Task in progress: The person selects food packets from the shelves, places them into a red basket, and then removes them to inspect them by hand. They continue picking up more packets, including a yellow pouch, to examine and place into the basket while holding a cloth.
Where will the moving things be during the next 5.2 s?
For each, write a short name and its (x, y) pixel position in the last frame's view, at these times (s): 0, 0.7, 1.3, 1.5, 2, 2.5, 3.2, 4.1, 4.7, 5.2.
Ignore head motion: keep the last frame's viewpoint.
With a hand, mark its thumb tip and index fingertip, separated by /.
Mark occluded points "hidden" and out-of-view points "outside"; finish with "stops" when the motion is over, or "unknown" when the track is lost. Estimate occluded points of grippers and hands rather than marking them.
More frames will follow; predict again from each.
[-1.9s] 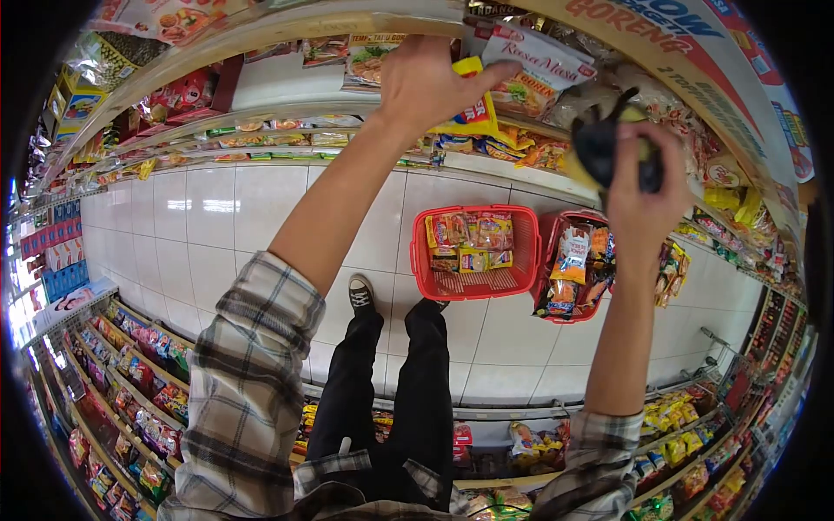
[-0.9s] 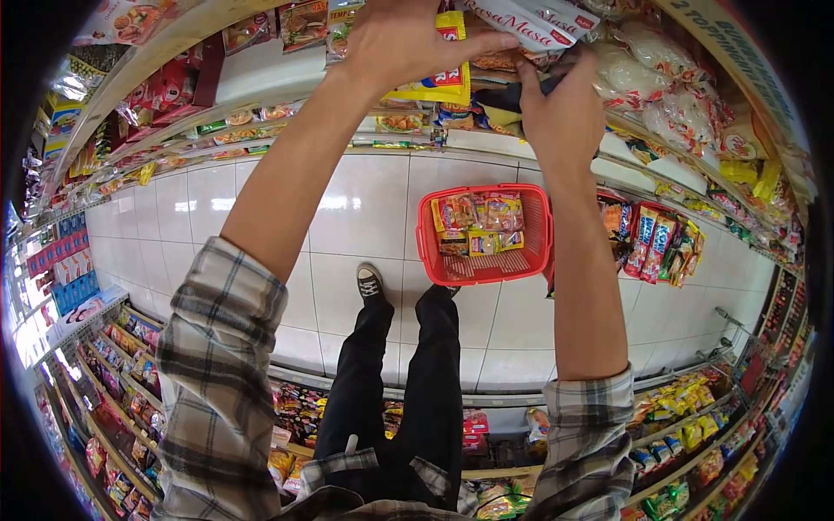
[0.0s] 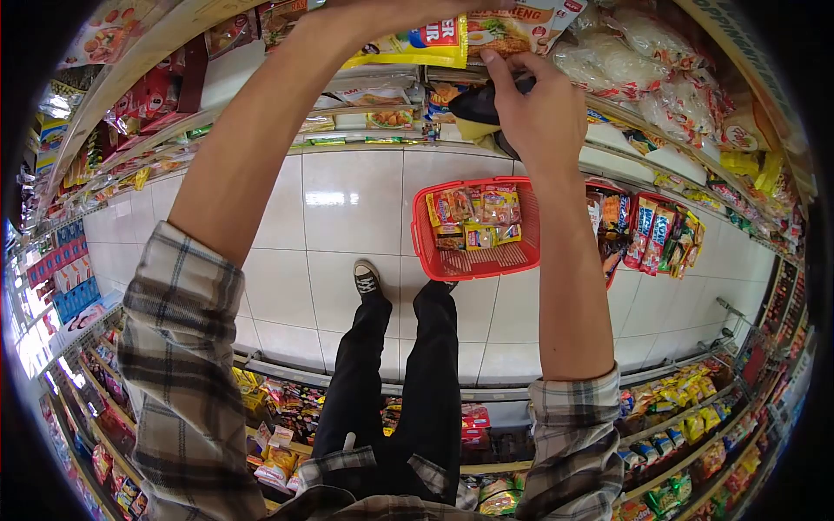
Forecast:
yellow Super Bubur packet: (420, 36) (419, 49) (352, 256) (354, 267) (364, 255) (374, 223) (337, 272) (342, 301) (356, 307) (366, 359)
black and yellow cloth: (493, 108) (487, 173) (423, 293) (381, 333) (371, 312) (389, 274) (383, 322) (351, 310) (377, 318) (391, 377)
white RasaMasa seasoning packet: (519, 22) (513, 27) (497, 27) stops
left hand: (507, 4)/outside (488, 20)/outside (319, 198)/(351, 217) (308, 224)/(344, 238) (368, 267)/(366, 252) (380, 231)/(380, 225) (341, 273)/(343, 270) (342, 310)/(343, 303) (342, 309)/(347, 312) (344, 357)/(352, 354)
right hand: (492, 66)/(513, 69) (500, 128)/(532, 130) (428, 257)/(425, 236) (373, 309)/(375, 300) (378, 290)/(377, 288) (383, 273)/(390, 263) (380, 305)/(381, 304) (346, 300)/(343, 288) (366, 298)/(373, 295) (374, 356)/(385, 347)

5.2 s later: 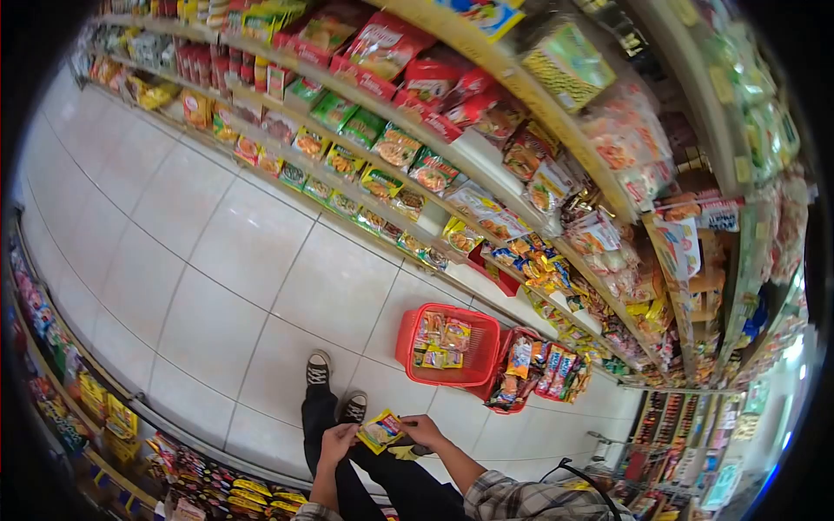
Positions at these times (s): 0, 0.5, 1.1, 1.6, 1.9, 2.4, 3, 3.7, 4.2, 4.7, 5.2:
yellow Super Bubur packet: (380, 431) (440, 438) (523, 417) (633, 401) (633, 454) outside hidden (146, 507) outside outside outside
black and yellow cloth: (409, 448) (457, 459) (513, 456) (592, 465) (583, 511) outside hidden outside outside outside outside
left hand: (355, 427)/(357, 426) (327, 484)/(317, 469) unknown
right hand: (397, 426)/(399, 421) (457, 438)/(455, 432) (539, 432)/(533, 419) (651, 433)/(635, 401) (656, 473)/(641, 449) outside unknown

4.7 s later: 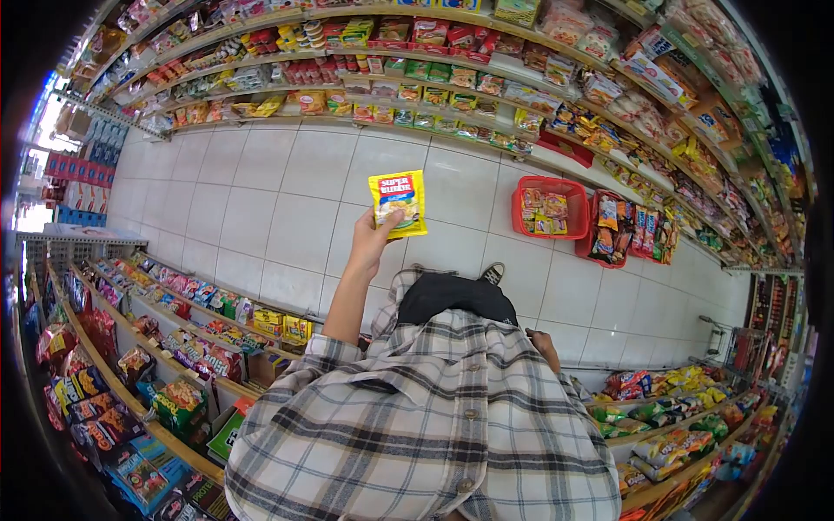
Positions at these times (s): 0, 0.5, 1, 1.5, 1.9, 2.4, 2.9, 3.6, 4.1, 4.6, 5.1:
yellow Super Bubur packet: (397, 204) (402, 208) (406, 209) (425, 206) (447, 197) (487, 203) (524, 225) (565, 253) (578, 249) (590, 245) (601, 241)
black and yellow cloth: (530, 337) (528, 334) (523, 338) (522, 343) (532, 336) (575, 193) (464, 225) (631, 256) (648, 257) (639, 260) (628, 281)
left hand: (400, 212)/(397, 206) (381, 202)/(396, 208) (383, 201)/(399, 207) (401, 196)/(417, 204) (429, 187)/(437, 195) (481, 187)/(490, 184) (424, 197)/(473, 202) (563, 232)/(575, 234) (626, 240)/(617, 235) (613, 239)/(613, 233) (593, 225)/(592, 226)
right hand: (524, 328)/(524, 334) (524, 323)/(524, 327) (522, 323)/(521, 330) (523, 327)/(523, 334) (534, 320)/(534, 327) (563, 202)/(591, 181) (454, 245)/(467, 216) (634, 253)/(633, 249) (661, 257)/(651, 246) (650, 261)/(642, 254) (644, 271)/(628, 263)

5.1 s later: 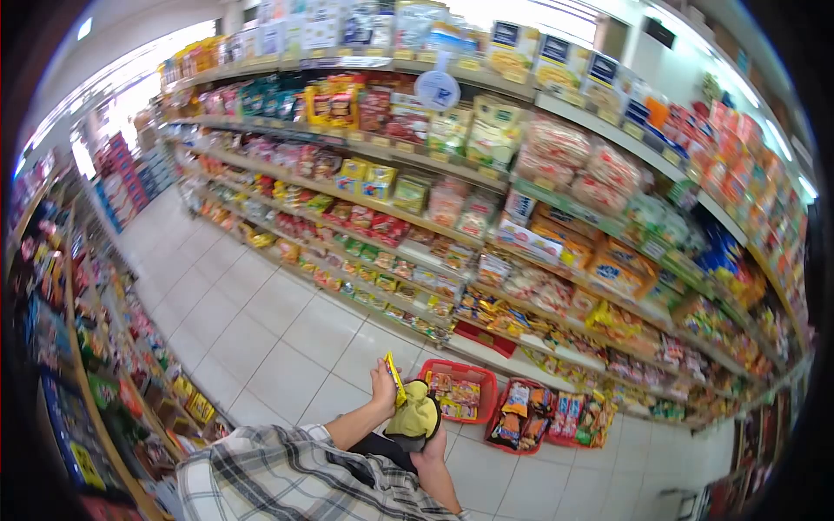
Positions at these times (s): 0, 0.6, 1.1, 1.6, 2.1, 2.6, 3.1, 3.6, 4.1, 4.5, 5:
yellow Super Bubur packet: (394, 378) (349, 374) (284, 341) (249, 307) (228, 290) (235, 345) (245, 339) (252, 352) (262, 352) (289, 353) (368, 346)
black and yellow cloth: (413, 417) (366, 410) (320, 372) (326, 353) (298, 331) (269, 357) (258, 361) (269, 361) (280, 367) (292, 384) (352, 405)
left hand: (378, 358)/(389, 365) (331, 359)/(342, 360) (266, 329)/(274, 328) (236, 302)/(245, 305) (224, 282)/(227, 288) (237, 344)/(232, 343) (244, 337)/(241, 335) (250, 349)/(248, 345) (261, 350)/(258, 345) (289, 350)/(284, 348) (364, 346)/(360, 349)
right hand: (434, 411)/(417, 401) (392, 391)/(374, 384) (330, 371)/(340, 361) (344, 350)/(341, 340) (310, 322)/(307, 324) (277, 357)/(276, 357) (257, 358)/(261, 365) (268, 361)/(271, 365) (281, 365)/(283, 372) (295, 388)/(296, 389) (358, 407)/(359, 408)

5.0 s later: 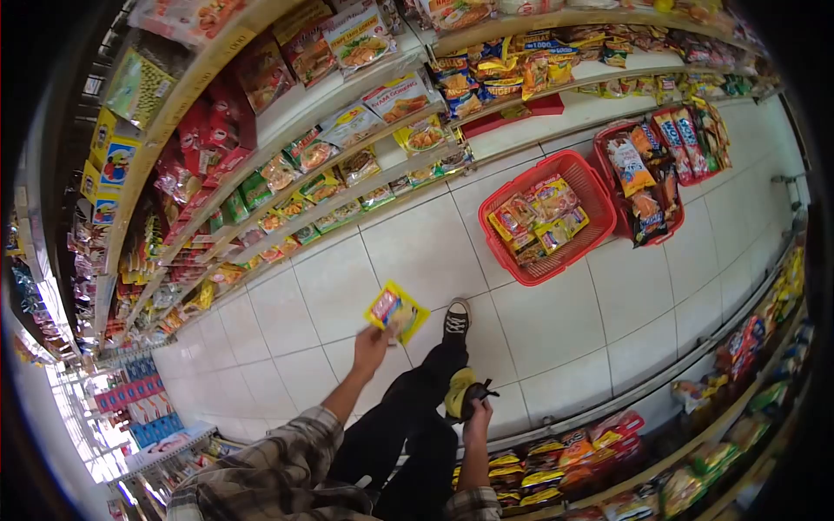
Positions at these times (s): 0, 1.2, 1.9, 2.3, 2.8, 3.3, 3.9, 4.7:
yellow Super Bubur packet: (396, 313) (505, 257) (530, 258) (548, 232) (578, 169) (565, 143) hidden hidden
black and yellow cloth: (464, 395) (512, 323) (514, 330) (511, 323) (519, 278) (585, 221) (590, 220) (568, 252)
red basket of noodle packets: (547, 218) (538, 237) (534, 245) (531, 240) (543, 191) stops
bunch of yellow food packets: hidden (545, 264) (545, 264) (545, 264) (545, 264) (545, 264) (545, 264) (540, 221)
left hand: (393, 323)/(391, 328) (502, 264)/(497, 247) (533, 261)/(528, 254) (550, 235)/(544, 225) (582, 178)/(575, 162) (565, 143)/(560, 140) (586, 84)/(579, 77) (547, 227)/(528, 218)
right hand: (473, 392)/(474, 385) (503, 313)/(503, 292) (504, 320)/(509, 296) (506, 312)/(509, 298) (520, 260)/(529, 242) (585, 201)/(589, 206) (585, 206)/(585, 212) (560, 237)/(562, 247)

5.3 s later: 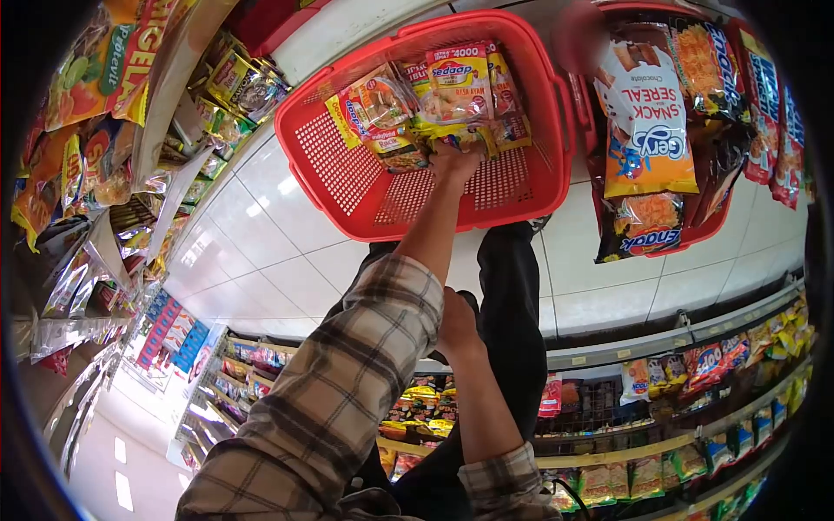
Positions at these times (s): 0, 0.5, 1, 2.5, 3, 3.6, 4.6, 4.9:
right hand: (404, 318)/(421, 298) (417, 298)/(424, 283) (420, 295)/(424, 283) unknown

